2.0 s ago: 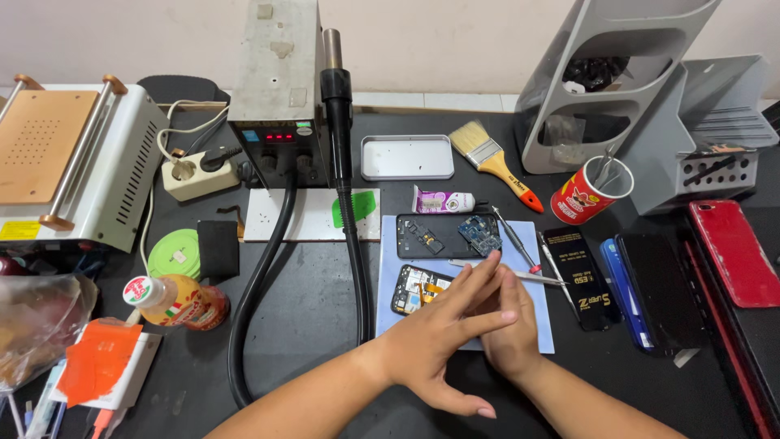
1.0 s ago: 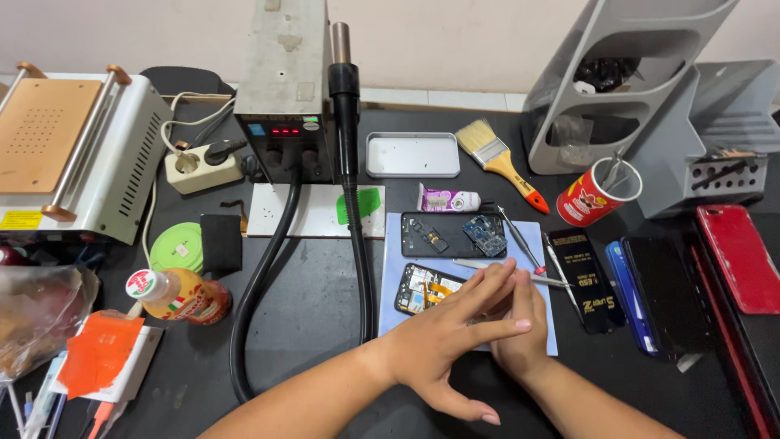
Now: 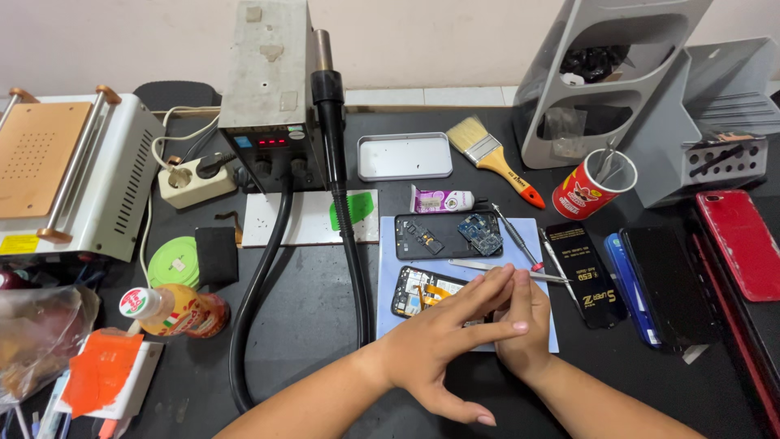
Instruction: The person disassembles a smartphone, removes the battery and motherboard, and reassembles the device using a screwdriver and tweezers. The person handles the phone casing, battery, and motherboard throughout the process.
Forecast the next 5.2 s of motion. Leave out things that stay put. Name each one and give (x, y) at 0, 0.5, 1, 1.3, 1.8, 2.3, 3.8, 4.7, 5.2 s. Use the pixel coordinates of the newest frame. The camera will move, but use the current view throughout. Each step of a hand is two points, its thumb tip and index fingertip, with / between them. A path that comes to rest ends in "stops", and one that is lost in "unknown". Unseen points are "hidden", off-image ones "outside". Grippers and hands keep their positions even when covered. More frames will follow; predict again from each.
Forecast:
opened smartphone body with battery and orange flex cable: (439, 295) (439, 295) (439, 295) (439, 295) (439, 295) (439, 295) (439, 295) (454, 306) (448, 305)
left hand: (487, 421)/(517, 328) (485, 416)/(514, 327) (490, 373)/(500, 322) (484, 337)/(487, 315) (469, 314)/(477, 298) (475, 315)/(472, 288) (474, 309)/(471, 293) (452, 300)/(445, 273) (416, 284)/(408, 256)
right hand: (526, 276)/(489, 293) (527, 273)/(492, 300) (514, 280)/(506, 309) (514, 280)/(507, 307) (487, 287)/(492, 301) (493, 281)/(483, 284) (484, 301)/(487, 302) (470, 354)/(463, 283) (474, 359)/(459, 279)

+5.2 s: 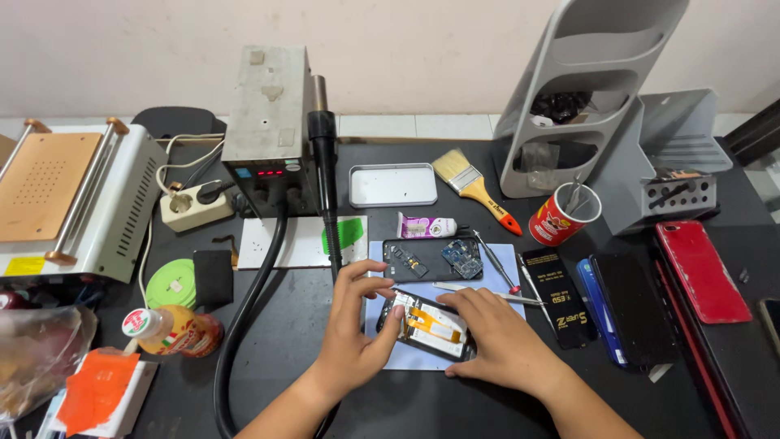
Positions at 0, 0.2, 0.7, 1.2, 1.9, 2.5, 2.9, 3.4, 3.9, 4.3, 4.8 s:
opened smartphone body with battery and orange flex cable: (428, 326) (422, 325) (430, 272) (409, 282) (413, 294) (410, 297) (399, 290) (452, 258) (417, 290) (437, 287) (415, 296)
left hand: (398, 307)/(390, 281) (404, 307)/(396, 280) (397, 311)/(380, 268) (400, 300)/(402, 284) (409, 310)/(406, 290) (414, 313)/(403, 291) (412, 324)/(402, 288) (393, 303)/(376, 281) (376, 296)/(360, 253) (413, 320)/(393, 270) (432, 334)/(403, 267)
right hand: (452, 377)/(439, 301) (448, 370)/(437, 291) (422, 327)/(449, 249) (424, 317)/(437, 265) (429, 311)/(450, 270) (434, 311)/(457, 259) (405, 341)/(419, 272) (449, 310)/(476, 244) (428, 343)/(436, 271) (431, 336)/(457, 273) (458, 341)/(490, 277)

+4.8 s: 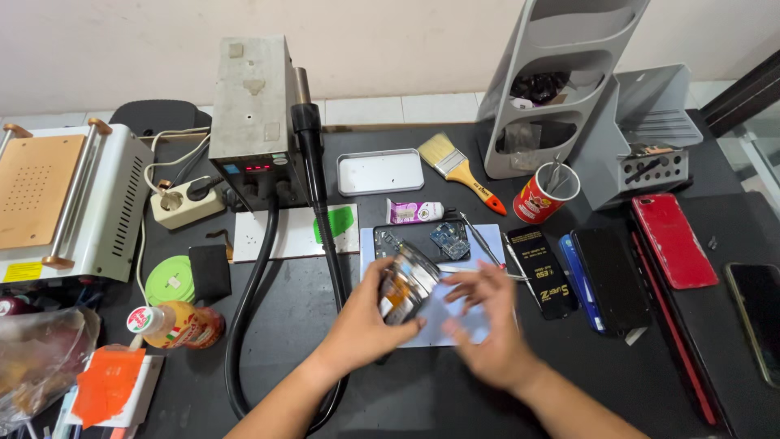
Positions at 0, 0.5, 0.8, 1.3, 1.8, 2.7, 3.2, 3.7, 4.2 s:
blue phone motherboard: (448, 240) (448, 240) (447, 243) (447, 242) (449, 234) (461, 260) (458, 257) (451, 257) (443, 262)
left hand: (423, 322)/(393, 260) (422, 320)/(400, 262) (417, 308)/(379, 253) (425, 322)/(390, 262) (423, 316)/(386, 260) (410, 287)/(405, 263) (406, 288)/(408, 260) (407, 301)/(407, 263) (408, 300)/(406, 263)
right hand: (448, 327)/(475, 266) (459, 264)/(470, 235) (444, 268)/(453, 229) (445, 259)/(453, 228) (453, 239)/(455, 220) (461, 277)/(470, 256) (462, 273)/(475, 251) (465, 274)/(467, 255) (459, 276)/(465, 253)

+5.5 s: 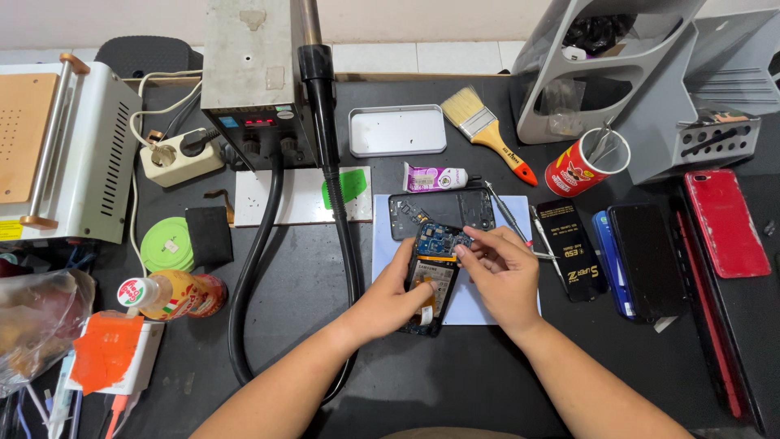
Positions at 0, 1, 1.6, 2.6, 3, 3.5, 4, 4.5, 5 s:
blue phone motherboard: (442, 240) (441, 242) (441, 244) (444, 247) (436, 245) (429, 241) (430, 237) (425, 235) (416, 235)
left hand: (434, 285)/(436, 249) (435, 287)/(435, 248) (433, 288)/(435, 247) (434, 292)/(436, 252) (432, 286)/(432, 249) (426, 277)/(426, 240) (427, 277)/(426, 242) (395, 241)/(418, 231) (400, 239)/(417, 233)
right hand: (460, 254)/(464, 229) (458, 253)/(467, 235) (458, 253)/(467, 236) (469, 246)/(480, 233) (462, 249)/(465, 238) (455, 259)/(453, 235) (448, 268)/(456, 230) (438, 278)/(448, 244) (426, 295)/(434, 259)

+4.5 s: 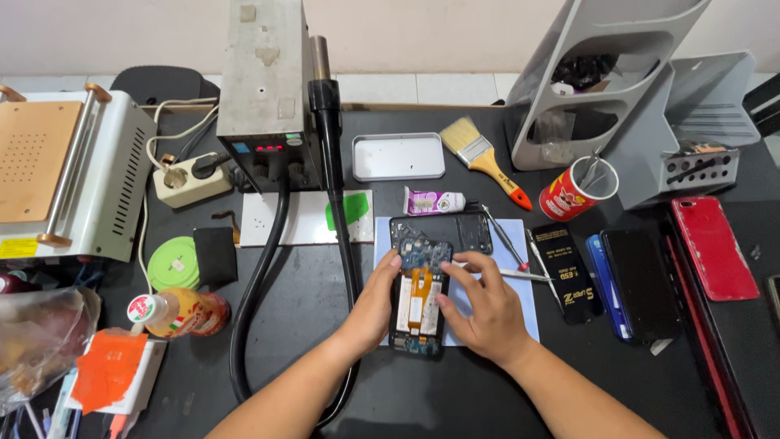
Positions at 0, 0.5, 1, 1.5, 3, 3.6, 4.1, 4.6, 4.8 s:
left hand: (396, 261)/(418, 251) (400, 258)/(417, 253) (416, 284)/(419, 252) (419, 283)/(420, 255) (426, 289)/(421, 252) stops
right hand: (438, 297)/(446, 264) (426, 313)/(433, 278) (421, 315)/(425, 271) (422, 311)/(427, 271) (426, 307)/(430, 272) stops

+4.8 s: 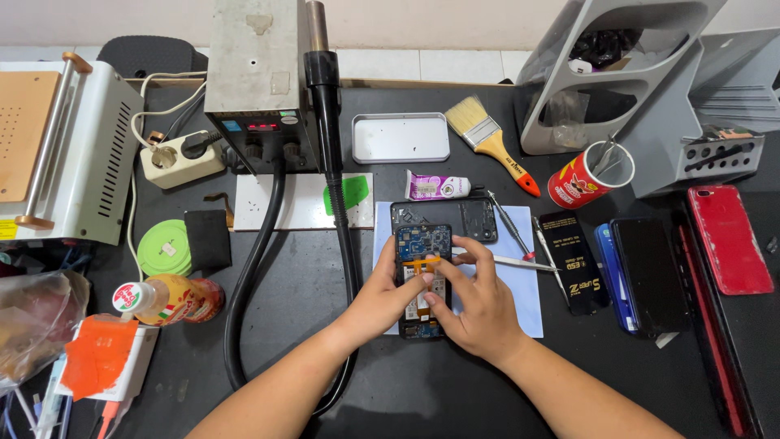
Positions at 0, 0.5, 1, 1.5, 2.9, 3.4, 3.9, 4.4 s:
opened smartphone body with battery and orange flex cable: (423, 282) (423, 282) (422, 284) (423, 284) (432, 304) (432, 306) (429, 306) (427, 301)
blue phone motherboard: (423, 240) (424, 242) (423, 243) (423, 243) (439, 263) stops
left hand: (428, 277)/(424, 238) (426, 277)/(423, 235) (428, 276)/(424, 239) (429, 278)/(424, 240) (436, 293)/(430, 265) (437, 293)/(429, 264) (424, 280)/(423, 246) (422, 278)/(427, 248)
right hand: (426, 295)/(432, 259) (425, 299)/(431, 263) (426, 298)/(432, 263) (425, 299)/(431, 262) (440, 280)/(435, 263) (441, 278)/(433, 269) (442, 284)/(435, 274) (438, 279)/(429, 267)

